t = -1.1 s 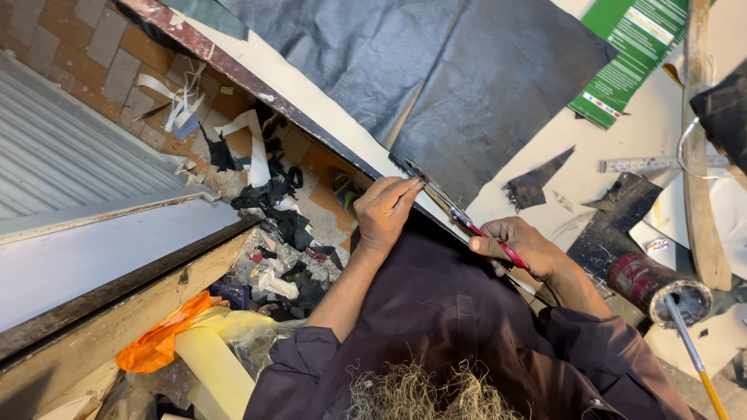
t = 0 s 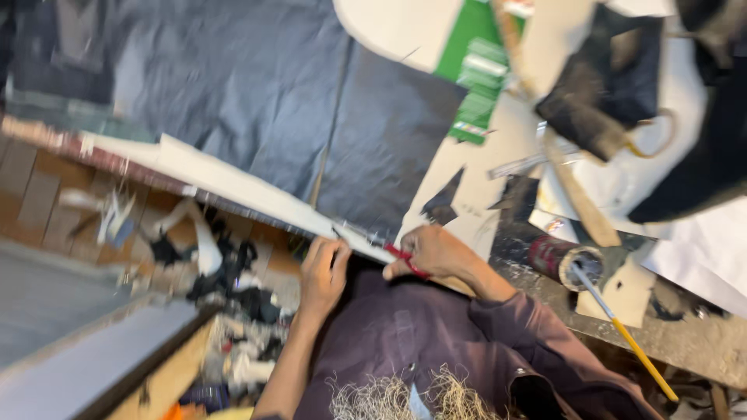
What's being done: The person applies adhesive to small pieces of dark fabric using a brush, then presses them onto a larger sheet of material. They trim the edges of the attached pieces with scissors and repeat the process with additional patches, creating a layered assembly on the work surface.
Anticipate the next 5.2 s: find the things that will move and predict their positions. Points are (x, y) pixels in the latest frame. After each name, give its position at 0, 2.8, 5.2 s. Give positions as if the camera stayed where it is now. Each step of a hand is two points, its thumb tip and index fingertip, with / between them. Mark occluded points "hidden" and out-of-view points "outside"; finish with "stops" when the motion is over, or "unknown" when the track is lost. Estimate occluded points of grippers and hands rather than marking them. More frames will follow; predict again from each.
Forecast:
red-handled scissors: (385, 246) (489, 213) (489, 213)
left hand: (344, 250)/(342, 247) (338, 191)/(339, 162) unknown

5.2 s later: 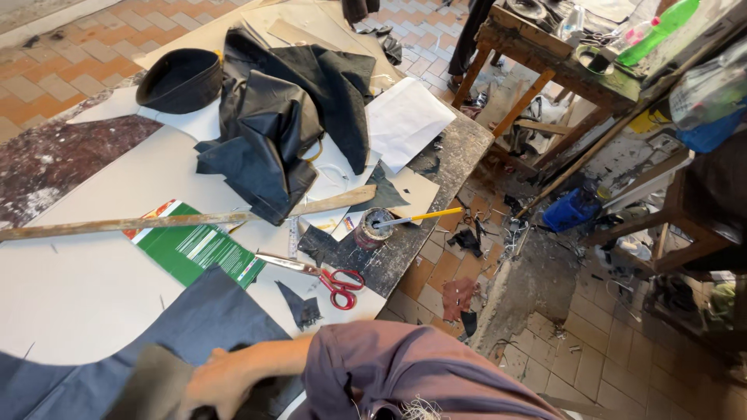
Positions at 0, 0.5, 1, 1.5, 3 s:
long black leather piece with teal backing: (152, 387) outside outside outside outside
right hand: (223, 419)/outside (237, 305)/(187, 308) (279, 324)/(276, 308) (268, 320)/(273, 311) (42, 252)/(15, 197)

